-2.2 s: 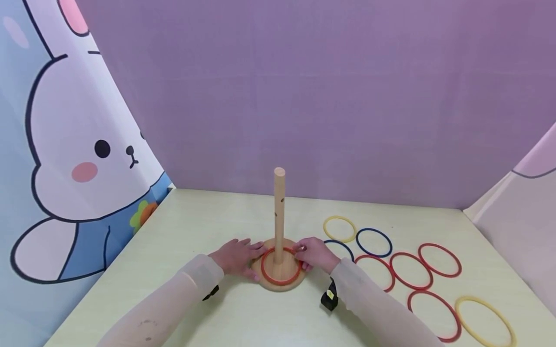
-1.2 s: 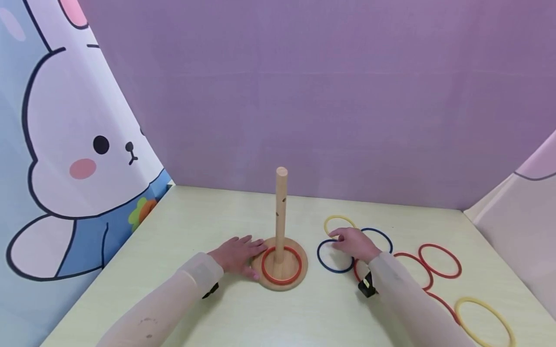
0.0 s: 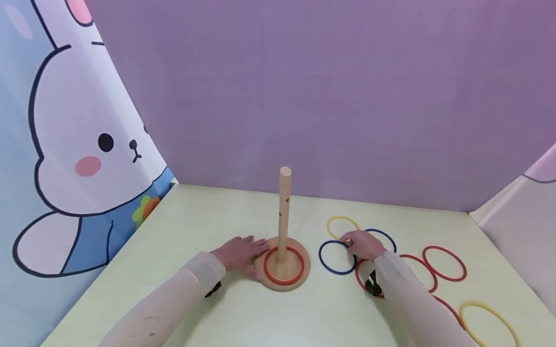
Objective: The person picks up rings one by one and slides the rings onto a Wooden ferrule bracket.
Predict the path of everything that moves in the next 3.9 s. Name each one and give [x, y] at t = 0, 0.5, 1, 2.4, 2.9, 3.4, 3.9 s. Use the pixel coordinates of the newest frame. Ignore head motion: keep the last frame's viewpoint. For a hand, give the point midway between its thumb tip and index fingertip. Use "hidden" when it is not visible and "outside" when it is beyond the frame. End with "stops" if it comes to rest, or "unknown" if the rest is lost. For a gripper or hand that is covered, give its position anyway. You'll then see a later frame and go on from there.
blue plastic ring: [338, 257] [335, 259] [329, 259] [338, 228] [338, 206] [335, 191] [334, 178]
right hand: [342, 249] [340, 250] [338, 251] [349, 214] [352, 194] [352, 180] [352, 170]

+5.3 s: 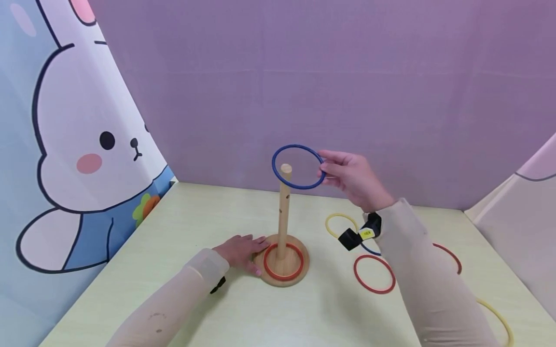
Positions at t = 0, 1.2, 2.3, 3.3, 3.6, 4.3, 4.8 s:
blue plastic ring: [299, 167] [287, 198] [285, 222] [287, 235] [286, 241] [284, 250] [283, 256]
right hand: [318, 159] [305, 185] [302, 211] [302, 226] [301, 232] [298, 240] [297, 245]

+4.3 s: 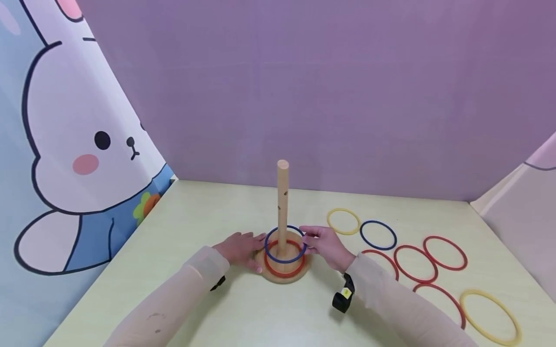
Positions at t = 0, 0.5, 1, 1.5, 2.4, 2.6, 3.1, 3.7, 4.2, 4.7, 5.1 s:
blue plastic ring: [286, 245] [286, 251] [285, 254] [289, 257] [286, 258] stops
right hand: [300, 234] [299, 239] [297, 241] [299, 240] [292, 241] [292, 242] [317, 240] [355, 255] [357, 260] stops

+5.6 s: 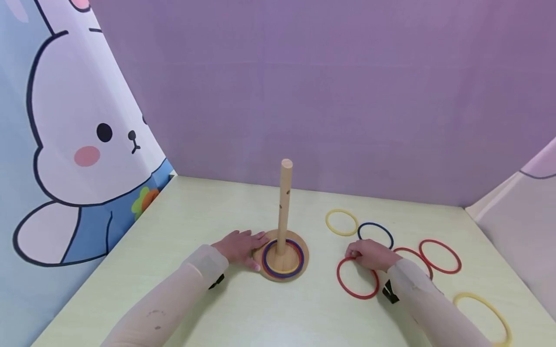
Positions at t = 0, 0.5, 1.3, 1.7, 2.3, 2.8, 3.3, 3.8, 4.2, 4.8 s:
red plastic ring: [358, 278] [343, 274] [335, 257] [337, 243] [336, 214] [334, 187] [325, 166] [302, 166] [293, 173] [289, 188]
right hand: [349, 262] [344, 258] [342, 245] [348, 232] [349, 203] [348, 176] [342, 159] [318, 156] [307, 163] [301, 177]

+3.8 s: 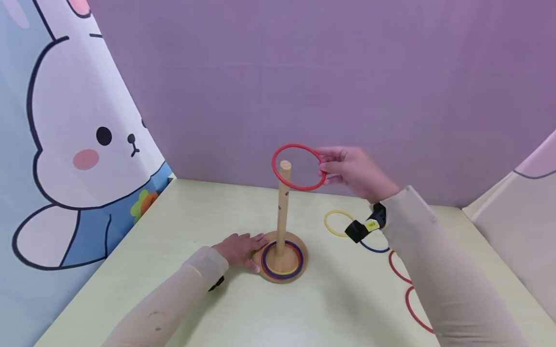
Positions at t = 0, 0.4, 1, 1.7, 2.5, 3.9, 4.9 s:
red plastic ring: [299, 168] [290, 174] [286, 190] [282, 215] [282, 239] [284, 260] [284, 260]
right hand: [315, 158] [305, 165] [299, 179] [295, 205] [294, 228] [293, 248] [366, 250]

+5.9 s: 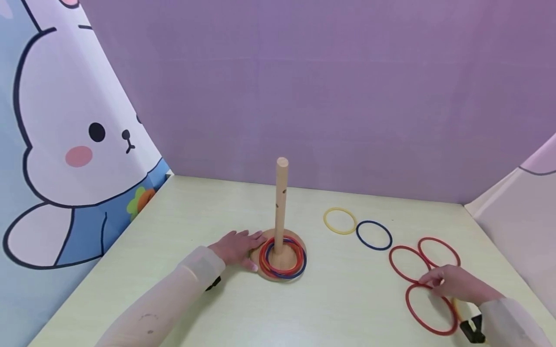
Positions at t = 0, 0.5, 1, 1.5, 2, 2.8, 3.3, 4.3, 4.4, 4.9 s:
red plastic ring: [432, 308] [432, 309] [430, 310] [416, 303] [399, 299] [355, 274] [334, 264] [322, 225] [321, 221] [319, 203]
right hand: [424, 289] [423, 289] [420, 290] [418, 289] [404, 287] [362, 264] [344, 256] [335, 214] [335, 211] [334, 190]

